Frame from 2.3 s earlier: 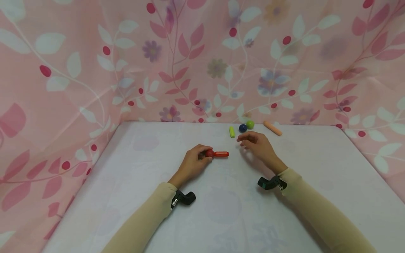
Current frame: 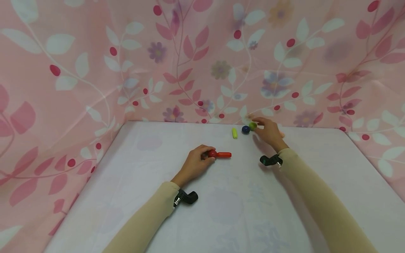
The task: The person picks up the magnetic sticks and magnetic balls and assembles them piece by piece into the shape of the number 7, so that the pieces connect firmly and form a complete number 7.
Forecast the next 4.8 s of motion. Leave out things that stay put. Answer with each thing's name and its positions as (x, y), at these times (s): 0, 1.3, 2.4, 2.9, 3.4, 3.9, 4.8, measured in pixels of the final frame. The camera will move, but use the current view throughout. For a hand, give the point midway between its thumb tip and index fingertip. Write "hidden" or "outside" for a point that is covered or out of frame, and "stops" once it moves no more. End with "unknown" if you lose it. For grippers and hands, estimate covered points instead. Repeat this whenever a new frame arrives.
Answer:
green magnetic ball: (253, 126) (255, 129) (253, 132) (251, 133) (249, 135) (247, 138) (243, 147)
right hand: (253, 124) (256, 129) (252, 132) (250, 134) (248, 135) (246, 138) (241, 148)

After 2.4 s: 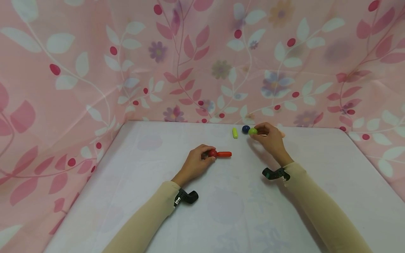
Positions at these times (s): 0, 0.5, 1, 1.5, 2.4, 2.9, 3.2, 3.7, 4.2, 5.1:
green magnetic ball: (253, 132) (251, 133) (250, 135) (248, 137) (243, 146) (238, 150) stops
right hand: (253, 132) (250, 134) (249, 135) (247, 138) (242, 148) (237, 151) stops

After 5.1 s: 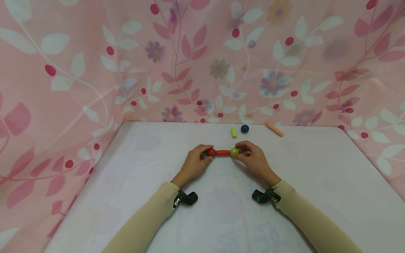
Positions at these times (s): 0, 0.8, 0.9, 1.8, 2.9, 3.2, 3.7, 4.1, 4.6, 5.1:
long peach magnetic stick: (275, 129) (275, 129) (275, 129) (273, 128) (272, 132) (272, 133) (271, 134) (269, 134) stops
right hand: (234, 151) (259, 133) (262, 132) (273, 127) (272, 132) (270, 132) (271, 133) (269, 134) stops

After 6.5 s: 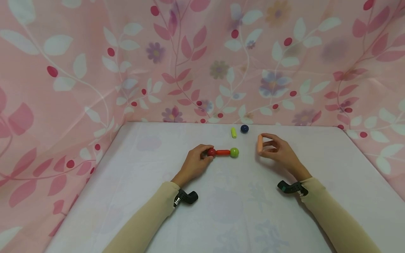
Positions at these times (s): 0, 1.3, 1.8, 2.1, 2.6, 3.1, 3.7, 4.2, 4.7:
long peach magnetic stick: (260, 144) (252, 154) (248, 158) (246, 159) (244, 163) (241, 166) (237, 167) stops
right hand: (260, 144) (252, 154) (248, 159) (246, 160) (244, 163) (240, 167) (236, 168) stops

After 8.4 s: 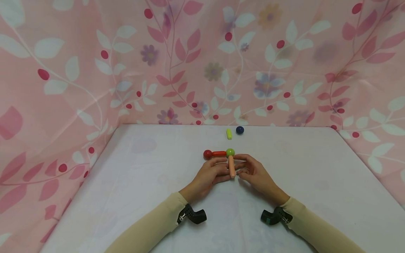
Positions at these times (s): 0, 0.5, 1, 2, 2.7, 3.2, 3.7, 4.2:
right hand: (235, 166) (234, 166) (234, 165) (240, 160) (244, 144) (240, 137) (233, 133) (231, 132)

